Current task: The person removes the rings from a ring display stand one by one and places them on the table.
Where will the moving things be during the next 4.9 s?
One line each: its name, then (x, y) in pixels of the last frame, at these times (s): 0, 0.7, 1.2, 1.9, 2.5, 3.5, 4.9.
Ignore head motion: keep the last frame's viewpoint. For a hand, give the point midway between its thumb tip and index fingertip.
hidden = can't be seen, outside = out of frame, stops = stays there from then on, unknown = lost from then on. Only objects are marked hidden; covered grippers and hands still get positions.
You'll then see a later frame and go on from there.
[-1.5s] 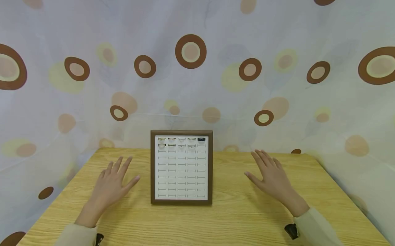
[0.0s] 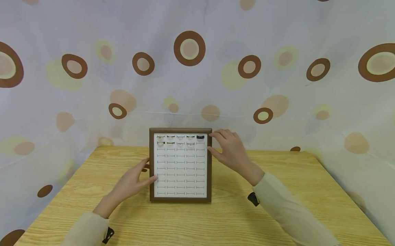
wide black ring: (200, 137) (200, 137) (200, 137) (200, 137) (201, 138) (201, 138) (226, 160)
right hand: (213, 141) (206, 138) (204, 138) (204, 137) (204, 137) (206, 138) (229, 160)

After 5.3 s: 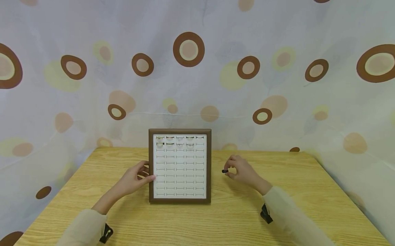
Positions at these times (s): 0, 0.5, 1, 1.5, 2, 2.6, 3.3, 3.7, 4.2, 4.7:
wide black ring: (225, 171) (224, 181) stops
right hand: (228, 171) (228, 180) (229, 183) (229, 183) (226, 171) (224, 155) (211, 145) (204, 144) (197, 145) (195, 144)

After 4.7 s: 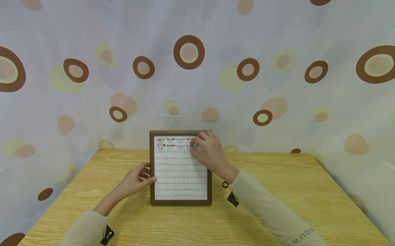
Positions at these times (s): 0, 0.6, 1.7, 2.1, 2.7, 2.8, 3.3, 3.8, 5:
thin metal ring: (191, 146) (191, 146) (191, 145) (198, 146) (217, 152) (220, 153) (230, 170) (233, 179) (233, 182)
right hand: (196, 146) (196, 146) (196, 145) (203, 146) (221, 152) (224, 154) (234, 169) (237, 179) (238, 181)

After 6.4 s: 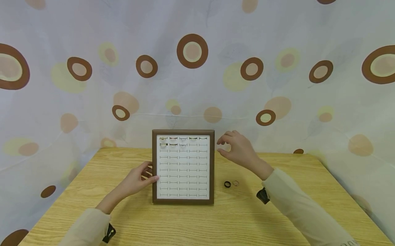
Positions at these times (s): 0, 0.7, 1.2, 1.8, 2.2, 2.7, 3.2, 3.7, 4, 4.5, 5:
thin gold ring: (193, 139) (193, 139) (193, 139) (194, 138) (194, 138) (194, 138) (195, 138) (194, 137) (205, 138) (223, 149) (228, 172)
right hand: (222, 146) (205, 140) (198, 139) (197, 137) (197, 137) (198, 137) (198, 138) (199, 137) (210, 138) (227, 149) (231, 170)

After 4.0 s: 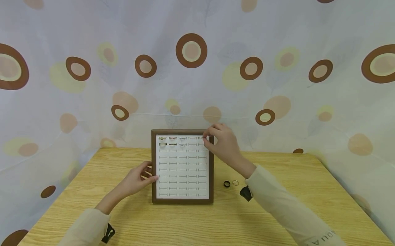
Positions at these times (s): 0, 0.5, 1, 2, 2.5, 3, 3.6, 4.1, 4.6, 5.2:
thin gold ring: (204, 137) (222, 149) (227, 172) (226, 192) stops
right hand: (209, 138) (226, 148) (231, 170) (231, 191) (231, 192) (231, 186) (227, 165) (220, 150) (208, 146) (193, 146)

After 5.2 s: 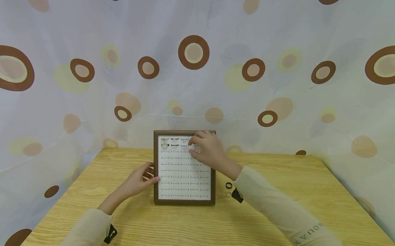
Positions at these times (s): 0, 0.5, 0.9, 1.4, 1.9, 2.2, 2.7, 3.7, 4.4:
thin silver ring: (185, 146) (185, 146) (184, 146) (184, 145) (185, 145) (184, 144) (195, 145) (237, 162) (244, 181)
right hand: (195, 147) (190, 145) (189, 145) (188, 145) (189, 145) (188, 144) (200, 145) (239, 161) (248, 179)

